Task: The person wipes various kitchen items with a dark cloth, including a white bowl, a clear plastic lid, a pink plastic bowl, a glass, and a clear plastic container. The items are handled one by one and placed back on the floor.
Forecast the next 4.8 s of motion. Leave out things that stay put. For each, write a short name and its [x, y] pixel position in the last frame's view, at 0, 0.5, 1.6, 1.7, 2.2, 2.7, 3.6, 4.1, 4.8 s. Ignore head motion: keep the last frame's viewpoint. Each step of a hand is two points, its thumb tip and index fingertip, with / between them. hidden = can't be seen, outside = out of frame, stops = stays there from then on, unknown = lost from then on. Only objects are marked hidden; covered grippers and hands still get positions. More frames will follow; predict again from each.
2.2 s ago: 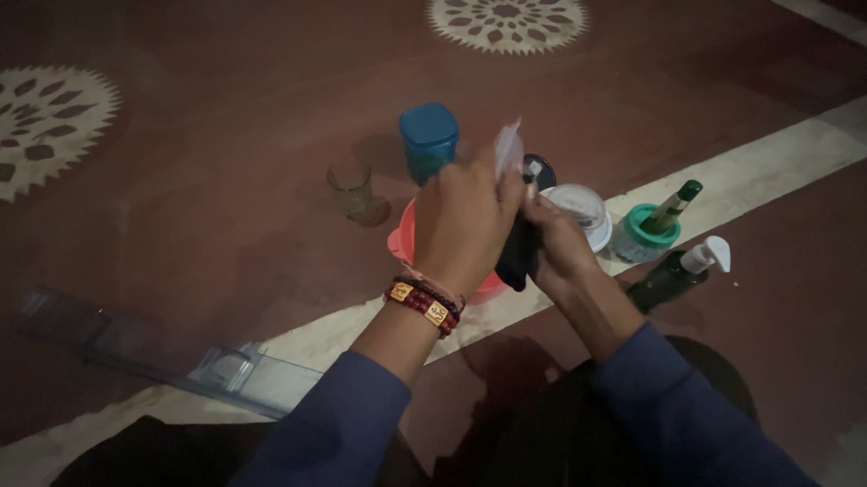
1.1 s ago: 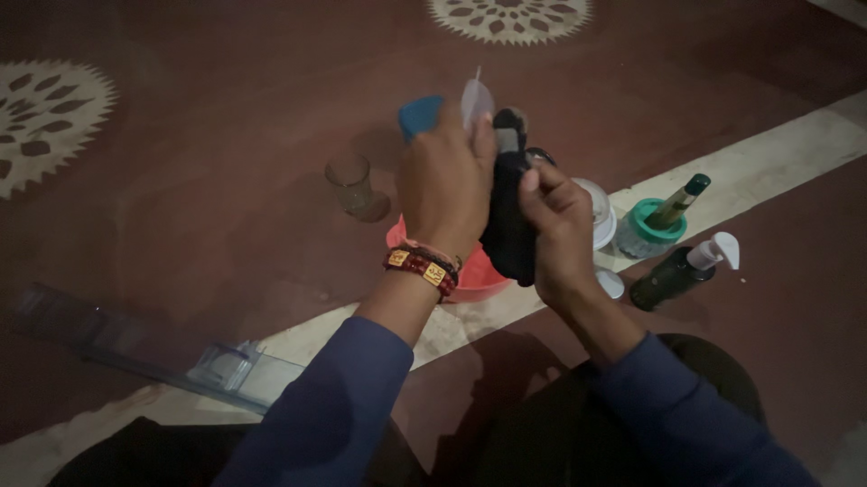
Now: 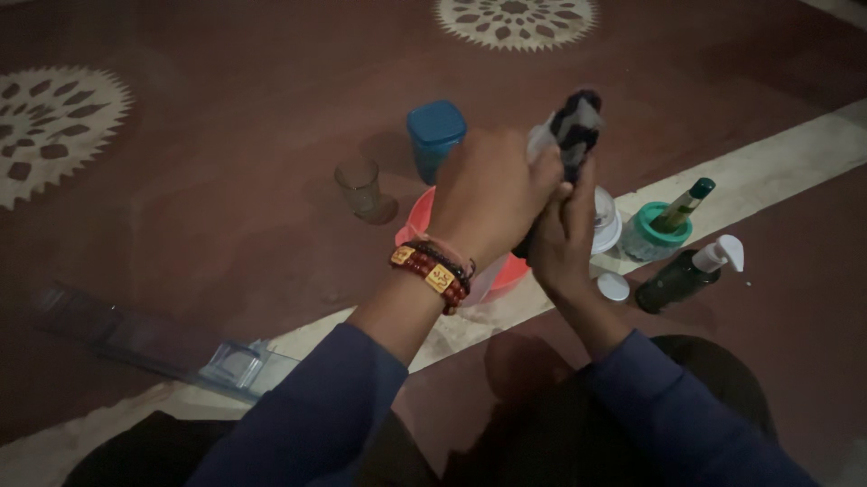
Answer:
clear round divided plastic lid: [512, 210] [552, 153] [478, 190] [474, 207] [464, 254] [471, 242] [485, 207] [463, 188] [482, 151]
dark cloth with grey stripes: [569, 142] [534, 251] [566, 213] [559, 213] [532, 199] [522, 137] [549, 170] [516, 177] [525, 181]
left hand: [557, 150]/[525, 177] [583, 129]/[554, 144] [475, 128]/[393, 39] [455, 159]/[426, 52] [480, 246]/[467, 199] [492, 192]/[456, 174] [506, 169]/[467, 155] [476, 148]/[440, 145] [495, 158]/[472, 139]
right hand: [561, 179]/[571, 141] [537, 189]/[525, 185] [572, 184]/[548, 182] [572, 176]/[547, 177] [559, 168]/[527, 183] [514, 180]/[532, 141] [538, 178]/[573, 135] [501, 204]/[540, 138] [492, 196]/[547, 139]

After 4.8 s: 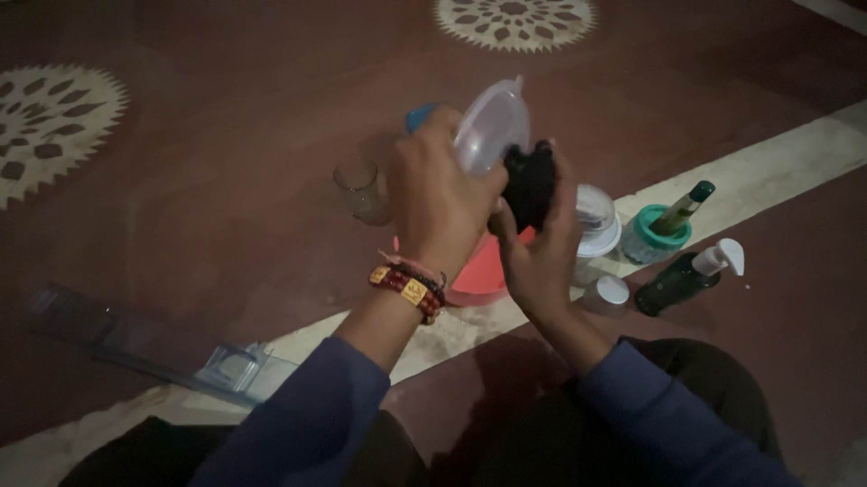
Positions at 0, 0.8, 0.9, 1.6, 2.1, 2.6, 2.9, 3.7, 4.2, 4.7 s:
clear round divided plastic lid: [484, 156] [476, 153] [483, 157] [518, 165] [480, 188] [450, 238] [434, 213] [331, 262] [324, 246] [293, 238]
dark cloth with grey stripes: [527, 185] [505, 214] [511, 212] [535, 210] [526, 233] [535, 214] [529, 208] [388, 216] [299, 229] [305, 192]
left hand: [497, 163]/[474, 143] [498, 146]/[460, 141] [507, 154]/[470, 145] [540, 169]/[515, 142] [492, 148]/[462, 136] [466, 183]/[441, 186] [431, 135]/[400, 153] [242, 255]/[293, 240] [248, 267]/[287, 245] [246, 264]/[264, 237]
right hand: [494, 200]/[549, 144] [478, 230]/[513, 167] [480, 226]/[518, 165] [515, 213]/[515, 192] [533, 201]/[507, 203] [544, 184]/[519, 188] [542, 172]/[516, 172] [380, 217]/[377, 163] [281, 293]/[242, 254] [292, 221]/[276, 194]

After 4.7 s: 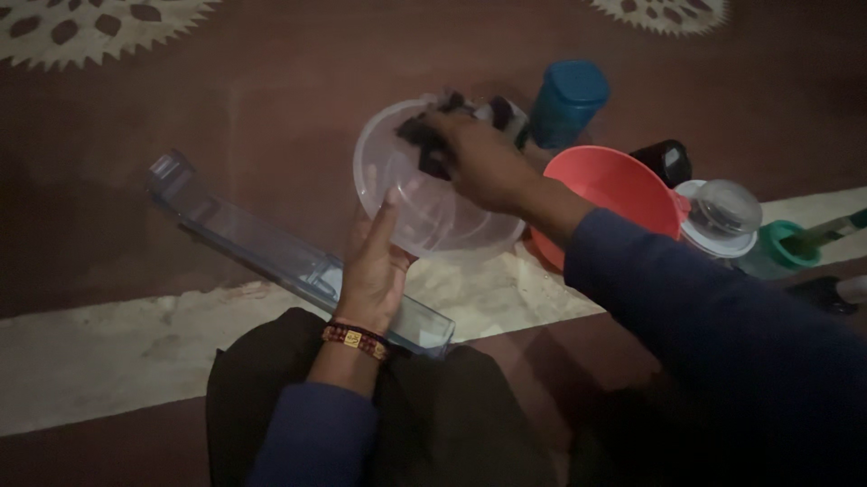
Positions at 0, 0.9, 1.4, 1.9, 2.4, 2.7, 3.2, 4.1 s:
clear round divided plastic lid: [438, 180] [375, 176] [410, 179] [370, 172] [342, 183] [347, 186] [359, 186] [366, 198]
dark cloth with grey stripes: [454, 133] [417, 181] [371, 162] [411, 190] [379, 222] [381, 227] [383, 232] [390, 243]
left hand: [391, 196]/[397, 172] [341, 197]/[333, 180] [379, 198]/[366, 172] [352, 188]/[334, 177] [309, 182]/[302, 192] [317, 195]/[304, 201] [330, 205]/[327, 206] [345, 238]/[321, 242]
right hand: [431, 161]/[420, 127] [423, 205]/[427, 176] [386, 169]/[363, 144] [430, 199]/[395, 181] [393, 241]/[374, 213] [393, 230]/[382, 218] [400, 241]/[391, 227] [392, 249]/[390, 240]

